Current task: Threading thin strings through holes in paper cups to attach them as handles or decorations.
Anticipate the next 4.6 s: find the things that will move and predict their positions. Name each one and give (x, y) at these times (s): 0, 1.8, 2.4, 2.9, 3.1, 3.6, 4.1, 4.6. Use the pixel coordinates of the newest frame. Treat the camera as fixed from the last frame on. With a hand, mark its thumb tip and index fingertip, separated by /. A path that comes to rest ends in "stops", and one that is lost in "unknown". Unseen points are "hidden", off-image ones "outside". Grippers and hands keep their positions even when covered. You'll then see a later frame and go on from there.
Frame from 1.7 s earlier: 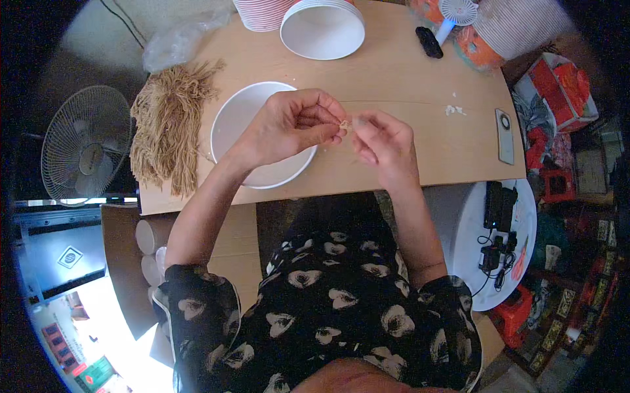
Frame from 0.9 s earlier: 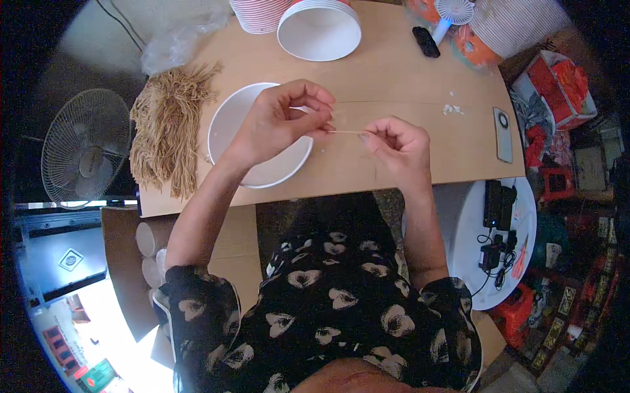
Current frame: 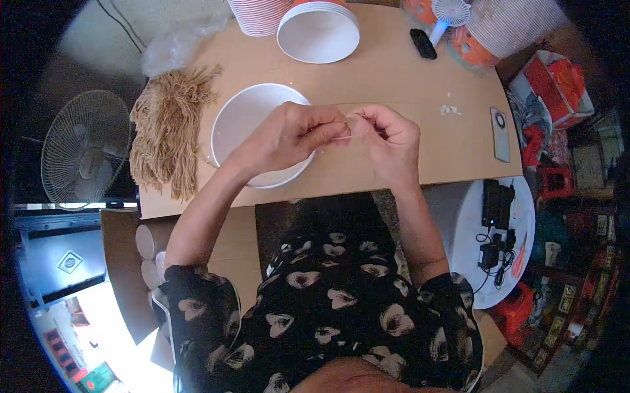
thin tan string: (345, 137) (345, 126) (336, 125) (336, 126) (338, 124) (335, 121) (333, 111) (323, 112)
left hand: (341, 132)/(334, 134) (333, 125)/(332, 131) (326, 131)/(335, 111) (327, 132)/(332, 116) (328, 132)/(332, 121) (322, 130)/(325, 122) (321, 120)/(321, 115) (322, 123)/(322, 106)
right hand: (350, 119)/(349, 118) (361, 124)/(358, 125) (346, 123)/(343, 121) (340, 123)/(339, 129) (341, 122)/(339, 128) (338, 118)/(335, 124) (349, 112)/(344, 103) (334, 117)/(333, 116)

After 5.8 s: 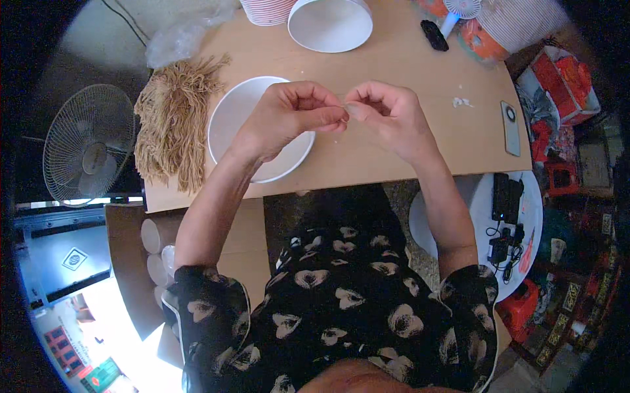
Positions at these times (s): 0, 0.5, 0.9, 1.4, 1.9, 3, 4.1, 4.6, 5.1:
left hand: (339, 114)/(339, 110) (335, 111)/(337, 109) (336, 115)/(338, 107) (333, 104)/(334, 100) (334, 102)/(335, 97) (336, 108)/(338, 103) stops
right hand: (349, 107)/(346, 109) (349, 111)/(344, 113) (349, 109)/(347, 107) (342, 120)/(352, 112) (344, 117)/(349, 110) (350, 107)/(347, 111) (353, 106)/(348, 106) (355, 104)/(350, 109) (351, 109)/(346, 102)

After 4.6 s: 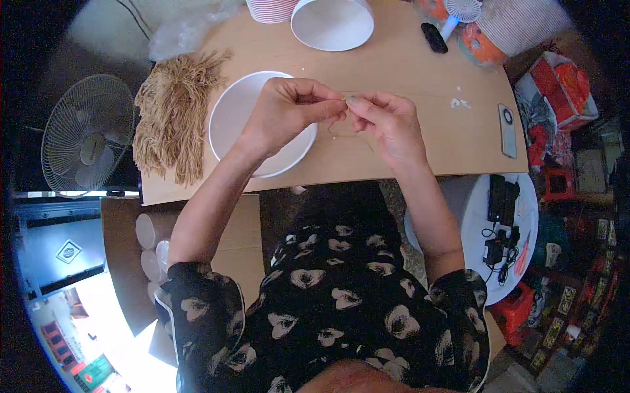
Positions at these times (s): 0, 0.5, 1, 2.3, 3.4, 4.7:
orange paper cup with white inside: (241, 116) (241, 116) (241, 116) (241, 116) (241, 116) (263, 104)
thin tan string: (345, 103) (346, 105) (344, 112) (348, 111) (355, 106) (323, 178)
left hand: (338, 106)/(341, 103) (338, 105)/(342, 102) (339, 112)/(343, 104) (340, 112)/(341, 104) (341, 106)/(349, 93) (265, 62)/(280, 54)
right hand: (356, 99)/(350, 104) (351, 104)/(347, 97) (347, 115)/(345, 105) (351, 111)/(349, 108) (361, 97)/(355, 100) (413, 215)/(411, 215)

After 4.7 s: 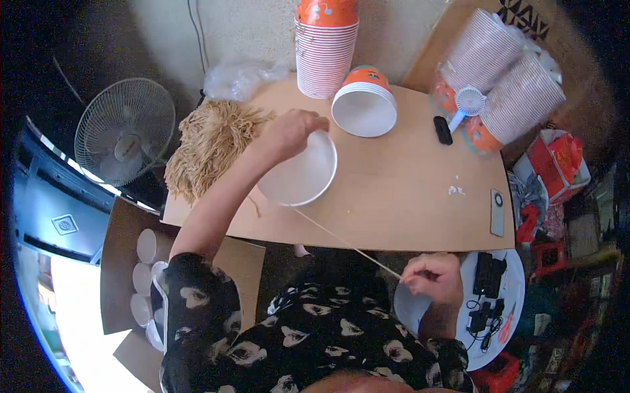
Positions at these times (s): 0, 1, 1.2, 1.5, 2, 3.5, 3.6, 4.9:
orange paper cup with white inside: (298, 171) (326, 164) (326, 164) (326, 164) (326, 164) (308, 167) (308, 167) (321, 159)
thin tan string: (340, 240) (349, 243) (347, 245) (337, 255) (305, 206) (307, 202) stops
left hand: (307, 136)/(320, 132) (332, 238)/(332, 235) (326, 245)/(326, 242) (314, 251)/(314, 248) (352, 269)/(351, 255) (303, 204)/(302, 204) (303, 204)/(303, 204) (303, 201)/(302, 199)
right hand: (405, 275)/(403, 276) (377, 245)/(375, 246) (380, 249)/(379, 250) (379, 260)/(377, 262) (359, 259)/(359, 260) (315, 200)/(315, 192) (315, 201)/(315, 192) (312, 191)/(317, 190)

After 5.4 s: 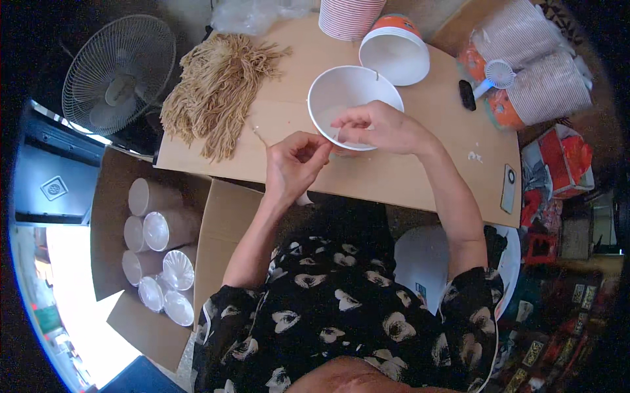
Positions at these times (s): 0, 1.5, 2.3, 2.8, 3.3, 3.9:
thin tan string: (334, 140) (351, 105) (348, 106) (346, 105) (345, 107) (346, 114)
left hand: (327, 146)/(325, 145) (344, 107)/(345, 107) (331, 113)/(335, 110) (338, 117)/(341, 96) (337, 114)/(339, 105) (335, 110)/(338, 109)
right hand: (346, 132)/(338, 127) (365, 112)/(364, 106) (363, 105)/(357, 102) (351, 102)/(346, 104) (356, 99)/(348, 98) (357, 120)/(363, 111)

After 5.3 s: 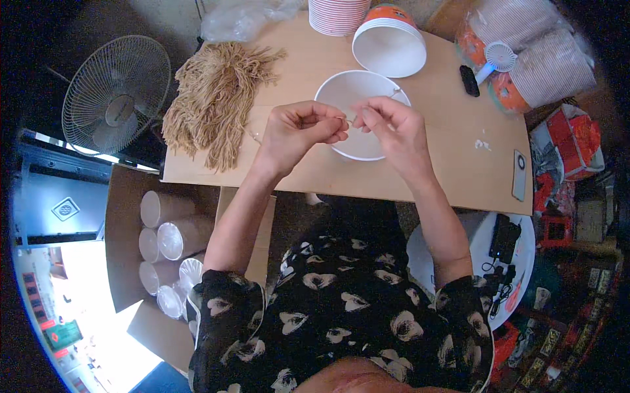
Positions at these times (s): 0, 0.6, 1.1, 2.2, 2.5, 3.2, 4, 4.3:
orange paper cup with white inside: (362, 106) (362, 106) (362, 106) (381, 112) (460, 49) outside outside outside
thin tan string: (349, 122) (346, 123) (353, 124) (423, 113) hidden hidden hidden hidden
left hand: (337, 121)/(340, 118) (339, 124)/(340, 120) (341, 126)/(337, 124) (342, 161)/(342, 155) (368, 92)/(383, 79) outside (369, 34)/(366, 26) (367, 36)/(367, 31)
right hand: (360, 114)/(353, 112) (352, 124)/(349, 119) (362, 116)/(357, 113) (425, 133)/(424, 134) (504, 134)/(490, 119) (467, 161)/(465, 157) (433, 122)/(436, 110) (407, 85)/(411, 78)

